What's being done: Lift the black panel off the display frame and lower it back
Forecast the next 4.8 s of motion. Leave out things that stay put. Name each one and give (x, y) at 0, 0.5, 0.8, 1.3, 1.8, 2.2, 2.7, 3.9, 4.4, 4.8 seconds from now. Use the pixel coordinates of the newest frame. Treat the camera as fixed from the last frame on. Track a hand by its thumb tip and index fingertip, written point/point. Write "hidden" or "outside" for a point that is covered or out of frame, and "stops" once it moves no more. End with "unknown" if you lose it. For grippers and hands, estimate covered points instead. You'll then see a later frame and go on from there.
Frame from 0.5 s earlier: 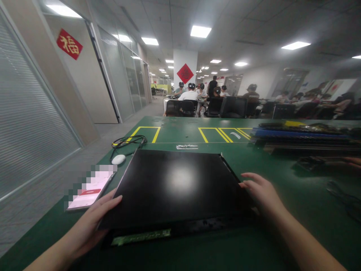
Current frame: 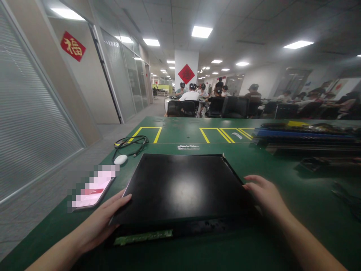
left hand: (131, 190)/(139, 188) (133, 189)/(135, 182) (134, 190)/(132, 182) (135, 191)/(131, 183) (135, 189)/(131, 181) (132, 186)/(133, 181) (134, 186)/(134, 179) (136, 198)/(137, 187) (135, 203)/(136, 188) (134, 202)/(136, 187)
right hand: (246, 185)/(243, 180) (244, 186)/(240, 188) stops

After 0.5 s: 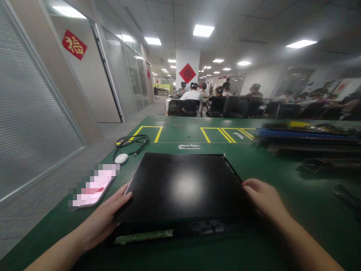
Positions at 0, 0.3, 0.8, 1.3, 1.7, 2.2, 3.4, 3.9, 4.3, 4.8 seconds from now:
left hand: (134, 188)/(136, 181) (134, 189)/(132, 181) (136, 190)/(132, 182) (135, 188)/(131, 180) (133, 186)/(134, 180) (135, 186)/(135, 178) (137, 197)/(137, 186) (135, 202)/(137, 187) (134, 202)/(136, 186) (134, 213)/(142, 192)

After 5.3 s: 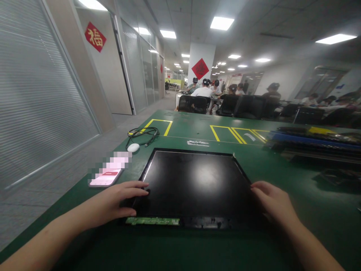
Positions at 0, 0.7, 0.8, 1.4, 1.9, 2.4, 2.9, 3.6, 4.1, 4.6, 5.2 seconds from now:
left hand: (132, 210)/(149, 196) (135, 209)/(150, 203) (136, 210)/(150, 201) (136, 191)/(149, 184) (135, 191)/(149, 188) (137, 186)/(145, 174) (138, 185)/(142, 172) (139, 178)/(141, 168) (143, 178)/(139, 167) (144, 175)/(143, 169) (138, 173)/(146, 171)
right hand: (254, 188)/(250, 189) (254, 188)/(251, 189) (254, 188)/(251, 189) (254, 187)/(249, 189) (254, 187)/(249, 188) (257, 186)/(251, 186) (253, 191)/(249, 184) (251, 191)/(247, 182) stops

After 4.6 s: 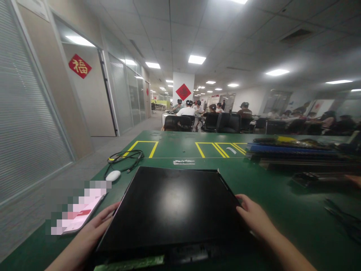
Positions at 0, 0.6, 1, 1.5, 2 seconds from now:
left hand: (123, 209)/(123, 201) (116, 208)/(127, 204) (119, 215)/(125, 202) (116, 215)/(122, 203) (111, 219)/(120, 198)

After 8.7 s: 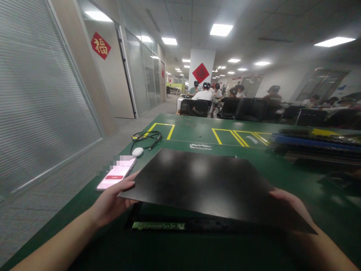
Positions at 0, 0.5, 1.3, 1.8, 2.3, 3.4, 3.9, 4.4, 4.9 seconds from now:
black flat panel: (203, 183) (184, 175) (194, 180) (196, 181) stops
left hand: (136, 184)/(147, 168) (128, 173)/(138, 162) (143, 183)/(149, 169) (147, 185)/(151, 172) (149, 188)/(153, 173) stops
right hand: (266, 193)/(257, 186) (256, 190)/(249, 181) (256, 189)/(255, 184) (256, 189)/(255, 186) (255, 190)/(253, 189) stops

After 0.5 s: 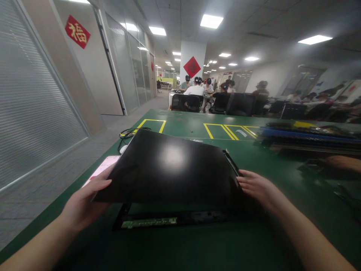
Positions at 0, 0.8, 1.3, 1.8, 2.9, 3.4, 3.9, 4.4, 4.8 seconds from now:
black flat panel: (175, 170) (185, 174) (188, 176) stops
left hand: (113, 172)/(125, 160) (132, 182)/(138, 166) (135, 184)/(141, 170) (137, 186)/(143, 171) stops
right hand: (244, 180)/(239, 172) (245, 179)/(244, 175) (245, 179)/(243, 177) (244, 181)/(242, 180) stops

